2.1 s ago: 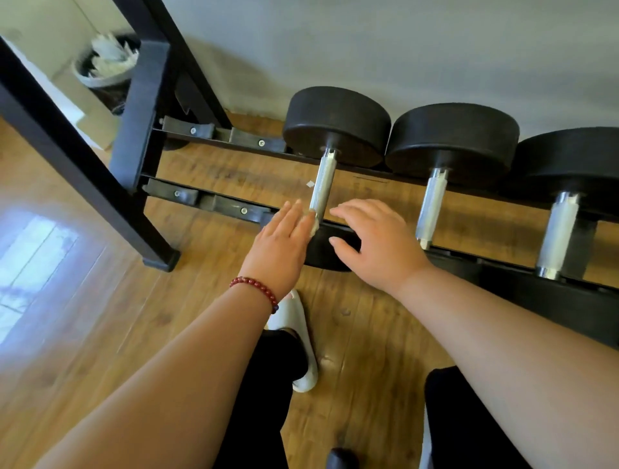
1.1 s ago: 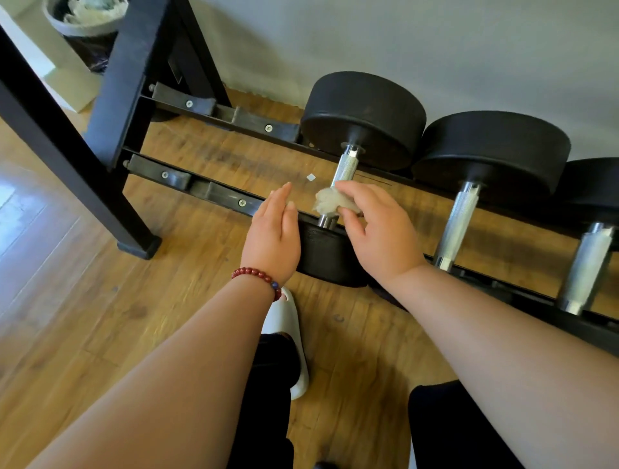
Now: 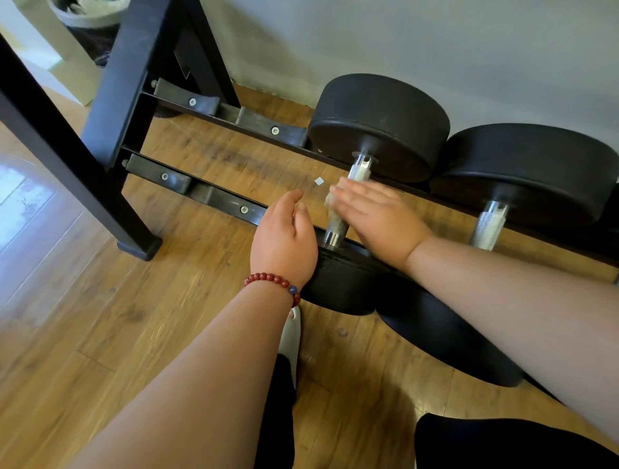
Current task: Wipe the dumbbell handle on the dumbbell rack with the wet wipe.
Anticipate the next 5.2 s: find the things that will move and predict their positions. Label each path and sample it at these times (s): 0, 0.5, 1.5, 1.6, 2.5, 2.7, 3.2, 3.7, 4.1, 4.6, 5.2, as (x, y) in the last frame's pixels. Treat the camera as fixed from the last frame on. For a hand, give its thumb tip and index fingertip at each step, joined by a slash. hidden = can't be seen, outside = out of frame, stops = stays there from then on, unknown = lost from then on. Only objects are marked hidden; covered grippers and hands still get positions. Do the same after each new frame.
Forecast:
crumpled white wet wipe: (331, 200) (337, 194) (342, 183) (337, 188) (341, 183) (332, 202) (344, 173) (322, 231) (338, 197) (373, 189) (362, 201)
right hand: (358, 223)/(331, 203) (374, 209)/(341, 191) (372, 193)/(343, 182) (364, 205)/(336, 192) (365, 197)/(342, 184) (363, 212)/(335, 201) (373, 193)/(345, 174) (354, 241)/(326, 235) (376, 207)/(342, 195) (383, 190)/(373, 172) (358, 195)/(359, 185)

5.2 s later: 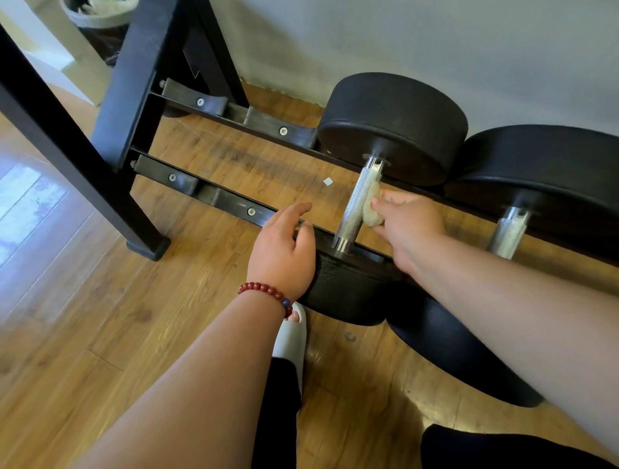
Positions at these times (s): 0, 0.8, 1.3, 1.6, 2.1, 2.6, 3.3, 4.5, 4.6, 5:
crumpled white wet wipe: (372, 206) (379, 188) (373, 201) (378, 194) (379, 188) (372, 213) (358, 247) (328, 196) (324, 196) (344, 189)
left hand: (302, 218)/(309, 199) (307, 218)/(310, 198) (307, 219)/(310, 197) (308, 218)/(309, 197) (307, 219)/(310, 198) (306, 219)/(309, 198) (307, 218)/(310, 199) (333, 190)/(329, 177) (327, 191)/(324, 181) (350, 179)/(348, 180)
right hand: (369, 200)/(370, 189) (373, 181)/(378, 172) (367, 196)/(371, 186) (367, 183)/(375, 177) (374, 175)/(374, 173) (362, 201)/(366, 197) (346, 246)/(352, 243) (379, 200)/(375, 190) (374, 211)/(371, 198) (353, 232)/(353, 220)

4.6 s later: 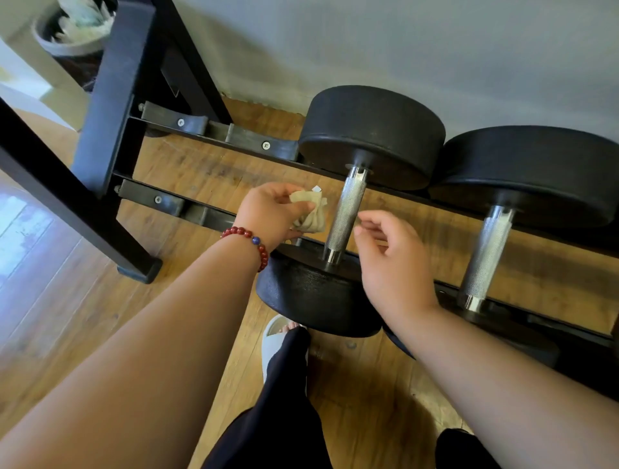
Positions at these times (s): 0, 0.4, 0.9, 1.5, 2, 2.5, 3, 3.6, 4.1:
crumpled white wet wipe: (309, 210) (329, 201) (331, 214) (334, 201) (329, 201) (330, 206) (331, 208) (330, 221) (326, 235)
left hand: (312, 204)/(308, 195) (334, 190)/(333, 192) (341, 196)/(347, 199) (349, 194)/(351, 189) (349, 196)/(346, 191) (346, 197)/(341, 189) (345, 208)/(339, 205) (339, 230)/(339, 221) (327, 240)/(334, 239)
right hand: (360, 222)/(355, 209) (341, 245)/(340, 232) (346, 244)/(344, 235) stops

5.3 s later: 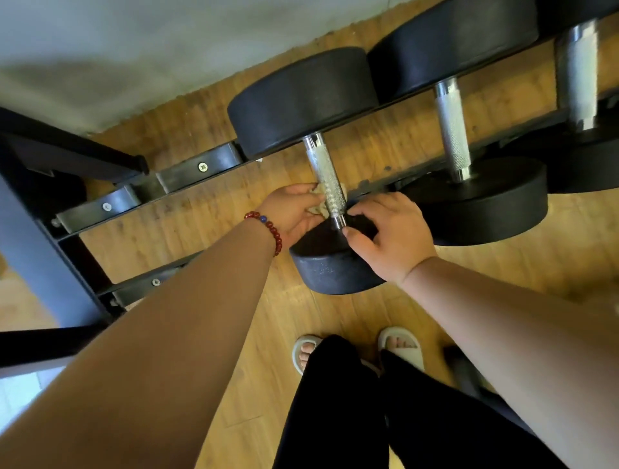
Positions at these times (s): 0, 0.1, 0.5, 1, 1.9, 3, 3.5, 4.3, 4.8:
crumpled white wet wipe: (324, 200) (320, 207) (332, 211) (327, 207) (323, 176) (315, 173) (309, 160) (307, 175) (322, 198)
left hand: (325, 201)/(331, 193) (325, 208)/(333, 200) (332, 202)/(343, 199) (326, 206)/(338, 198) (318, 173)/(334, 165) (305, 166)/(320, 156) (306, 158)/(323, 150) (304, 169)/(318, 163) (316, 192)/(336, 187)
right hand: (344, 225)/(349, 215) (343, 226)/(348, 214) (345, 225)/(347, 210) (343, 226)/(344, 206) (345, 227)/(343, 201) (334, 215)/(334, 213) (336, 217)/(336, 218) (338, 214)/(335, 214) (341, 214)/(338, 213)

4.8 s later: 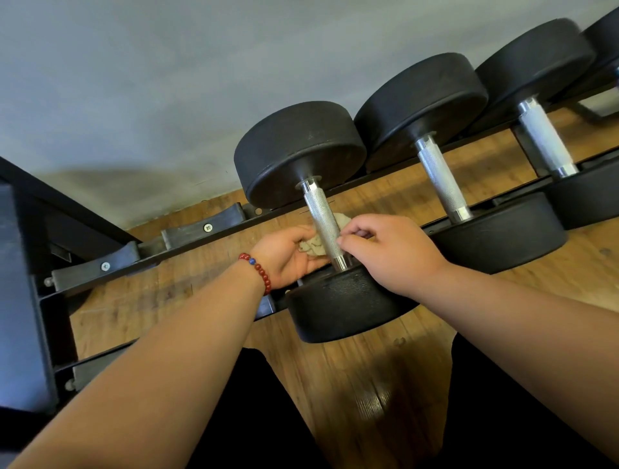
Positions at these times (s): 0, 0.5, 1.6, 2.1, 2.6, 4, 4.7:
crumpled white wet wipe: (321, 240) (323, 248) (326, 253) (327, 251) (305, 219) (307, 204) (304, 228)
left hand: (315, 233)/(335, 229) (320, 249)/(336, 240) (322, 261)/(337, 254) (322, 266)/(341, 252) (312, 221)/(321, 209) (308, 192)/(315, 199) (311, 225)/(314, 218)
right hand: (338, 234)/(335, 239) (345, 247)/(340, 244) (342, 255)/(345, 241) (352, 253)/(345, 243) (354, 252)/(347, 239) (351, 254)/(346, 241) (350, 256)/(348, 240)

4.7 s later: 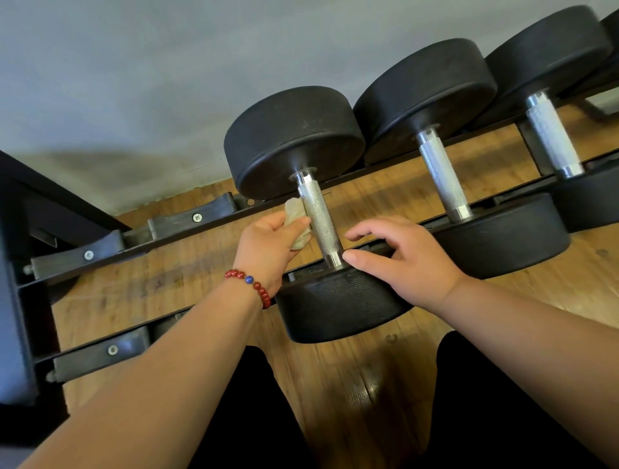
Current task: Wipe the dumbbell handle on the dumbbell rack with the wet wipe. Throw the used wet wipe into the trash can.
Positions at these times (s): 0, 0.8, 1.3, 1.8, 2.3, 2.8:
crumpled white wet wipe: (297, 222) (193, 196) hidden hidden hidden hidden
left hand: (305, 219)/(308, 212) (104, 300)/(176, 202) unknown
right hand: (343, 256)/(342, 238) (281, 254)/(294, 184) unknown

